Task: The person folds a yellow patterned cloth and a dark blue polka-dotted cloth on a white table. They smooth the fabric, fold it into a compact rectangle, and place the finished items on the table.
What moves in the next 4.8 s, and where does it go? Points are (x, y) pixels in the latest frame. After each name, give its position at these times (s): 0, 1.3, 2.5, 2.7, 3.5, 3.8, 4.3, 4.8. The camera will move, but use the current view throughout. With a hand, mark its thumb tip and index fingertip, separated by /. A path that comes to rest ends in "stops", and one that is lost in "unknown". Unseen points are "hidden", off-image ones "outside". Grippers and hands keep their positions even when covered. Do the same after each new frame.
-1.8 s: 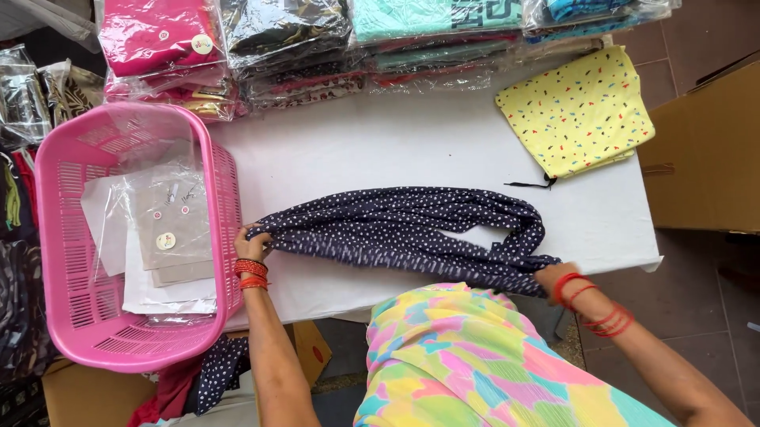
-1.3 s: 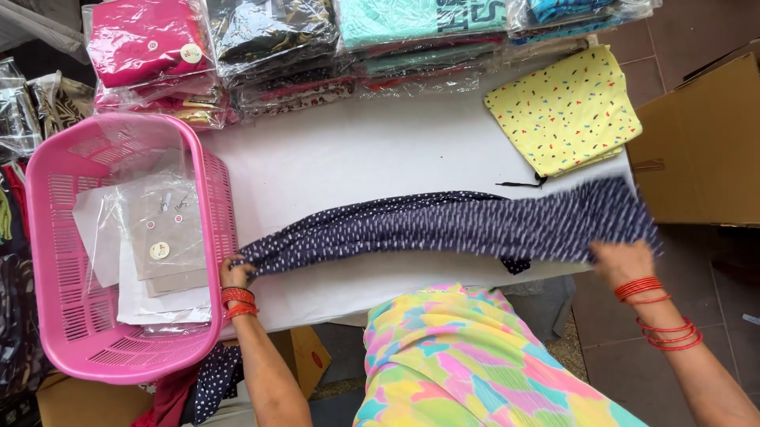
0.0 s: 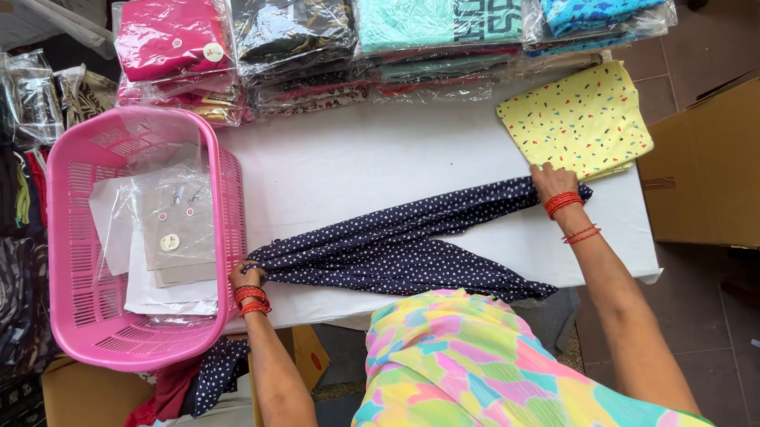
dark blue polka-dot pants: (410, 241) (410, 222) (438, 229) (439, 227) (433, 204) (418, 155) (428, 203) (429, 205)
left hand: (262, 273)/(258, 263) (265, 268)/(259, 257) (273, 139)/(260, 131) (276, 122)/(265, 117) (244, 184)/(238, 178) (235, 188)/(228, 181) (286, 276)/(282, 265) (402, 267)/(401, 235)
right hand: (543, 179)/(539, 171) (592, 171)/(610, 174) (442, 286)/(454, 246) (441, 257)/(448, 253) (504, 205)/(501, 205) (526, 130)/(521, 129) (485, 240)/(472, 234) (479, 245)/(506, 219)

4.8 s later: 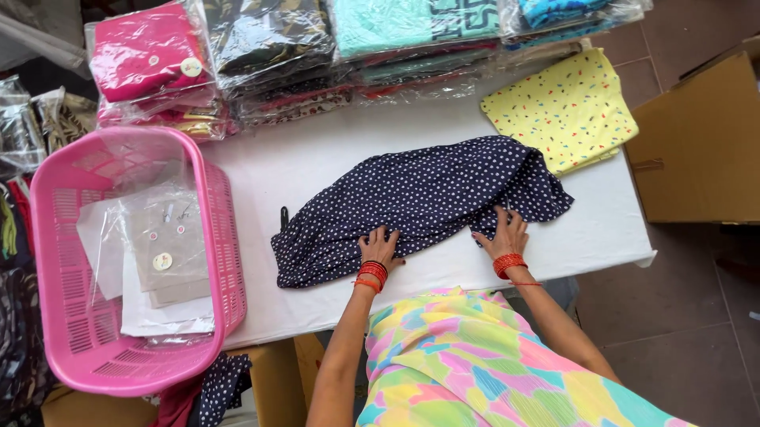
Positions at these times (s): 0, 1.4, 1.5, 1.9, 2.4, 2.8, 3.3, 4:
dark blue polka-dot pants: (425, 199) (449, 220) (447, 218) (451, 219) (453, 219) (454, 222) (455, 228) (458, 200)
left hand: (402, 263)/(399, 231) (416, 270)/(419, 268) (423, 264)/(418, 262) (415, 252)/(418, 244) (418, 224)/(415, 225) (417, 246)/(419, 243) (413, 272)/(432, 269) (404, 197)/(407, 193)
right hand: (477, 237)/(502, 208) (530, 260)/(529, 259) (537, 227)/(537, 222) (537, 188)/(538, 181) (595, 165)/(595, 162) (637, 198)/(625, 195) (612, 276)/(611, 263) (600, 269)/(591, 268)

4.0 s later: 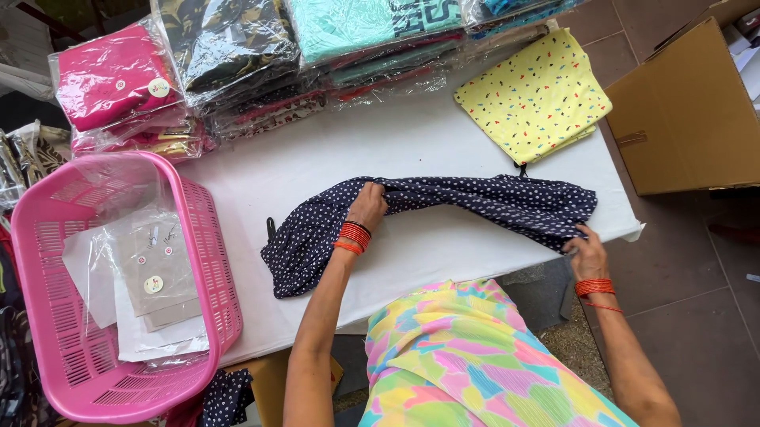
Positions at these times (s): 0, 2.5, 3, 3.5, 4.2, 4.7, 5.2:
dark blue polka-dot pants: (433, 192) (483, 221) (447, 102) (440, 187) (437, 211) (434, 223) (436, 227)
left hand: (379, 196)/(381, 191) (276, 268)/(276, 256) (184, 172)/(184, 156) (262, 264)/(266, 254) (265, 302)/(271, 292) (294, 270)/(297, 260) (355, 263)/(337, 244)

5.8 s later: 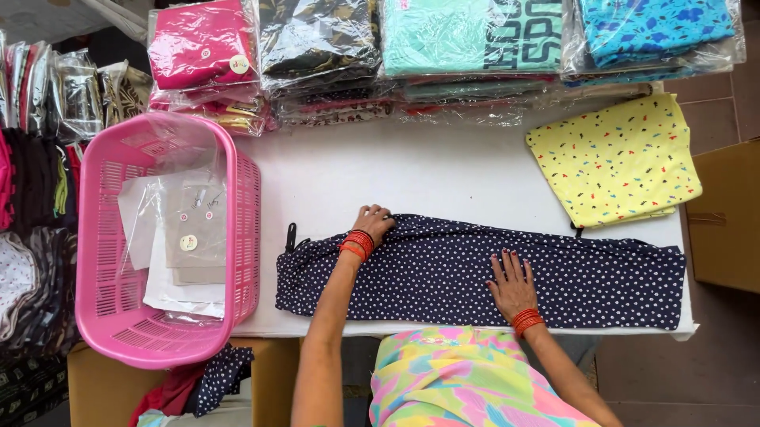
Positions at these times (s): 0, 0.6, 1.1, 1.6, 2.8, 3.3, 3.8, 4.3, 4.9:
dark blue polka-dot pants: (475, 273) (466, 273) (466, 273) (468, 268) (468, 268) (468, 268) (468, 268) (468, 268) (458, 267)
left hand: (381, 224)/(392, 222) (365, 240)/(390, 236) (375, 205)/(373, 208) (421, 252)/(422, 234) (404, 207)/(394, 185) (413, 269)/(400, 247) (430, 283)/(419, 261) (333, 271)/(316, 259) (325, 250)/(316, 227)
right hand: (488, 280)/(493, 253) (486, 277)/(491, 251) (486, 277)/(490, 251) (417, 272)/(424, 245) (630, 229)/(660, 211) (584, 279)/(605, 256) (586, 285)/(617, 266) (634, 295)/(679, 290) (627, 289)/(677, 291)

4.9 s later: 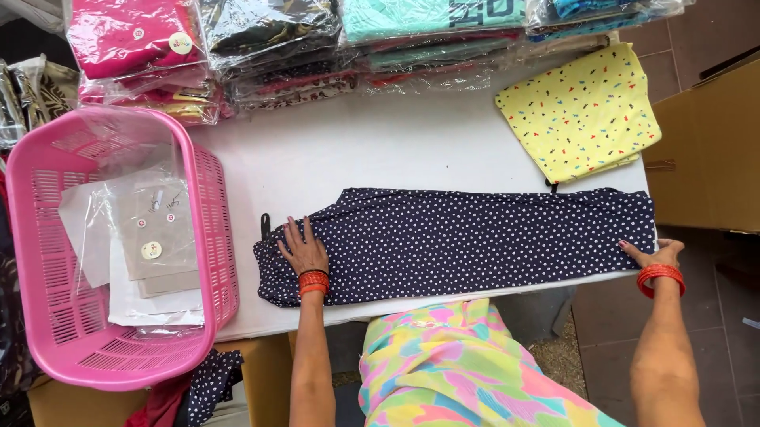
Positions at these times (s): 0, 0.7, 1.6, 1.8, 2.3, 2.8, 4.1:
dark blue polka-dot pants: (457, 242) (412, 242) (442, 239) (470, 226) (450, 225) (447, 225) (443, 227)
left hand: (317, 239)/(304, 217) (373, 214)/(396, 218) (597, 220)/(586, 215) (611, 214)/(609, 203) (374, 220)/(370, 230) (365, 235)/(351, 212) (444, 235)/(434, 204)
right hand: (621, 245)/(665, 241) (395, 279)/(392, 255) (477, 246)/(482, 224) (522, 222)/(532, 202) (498, 251)/(502, 231) (502, 254)/(499, 231) (446, 239)/(447, 207)

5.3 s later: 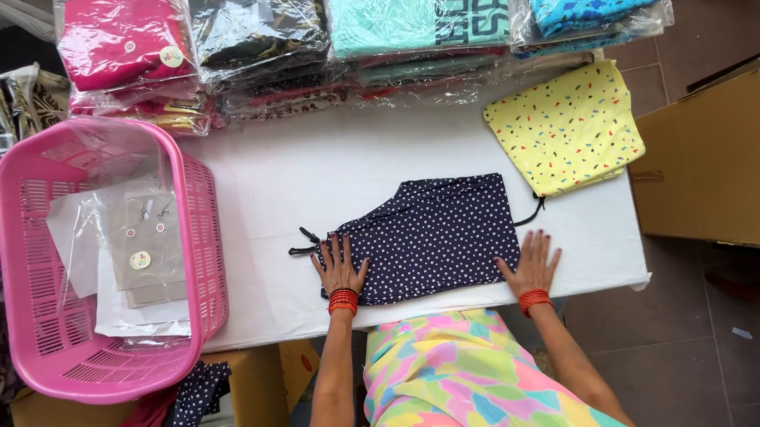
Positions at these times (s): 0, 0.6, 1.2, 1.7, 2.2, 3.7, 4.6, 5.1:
dark blue polka-dot pants: (427, 241) (427, 241) (427, 241) (427, 241) (427, 241) (382, 257) (371, 272) (371, 272)
left hand: (367, 259)/(345, 234) (391, 219)/(448, 205) (396, 221)/(474, 202) (401, 234)/(500, 226) (409, 274)/(390, 235) (348, 262)/(343, 249) (373, 260)/(357, 235) (328, 234)/(380, 212)
right hand: (496, 259)/(531, 229) (465, 219)/(479, 191) (473, 273)/(488, 240) (471, 275)/(484, 243) (488, 260)/(510, 232) (378, 308)/(369, 291) (402, 309)/(387, 284) (422, 299)/(407, 277)

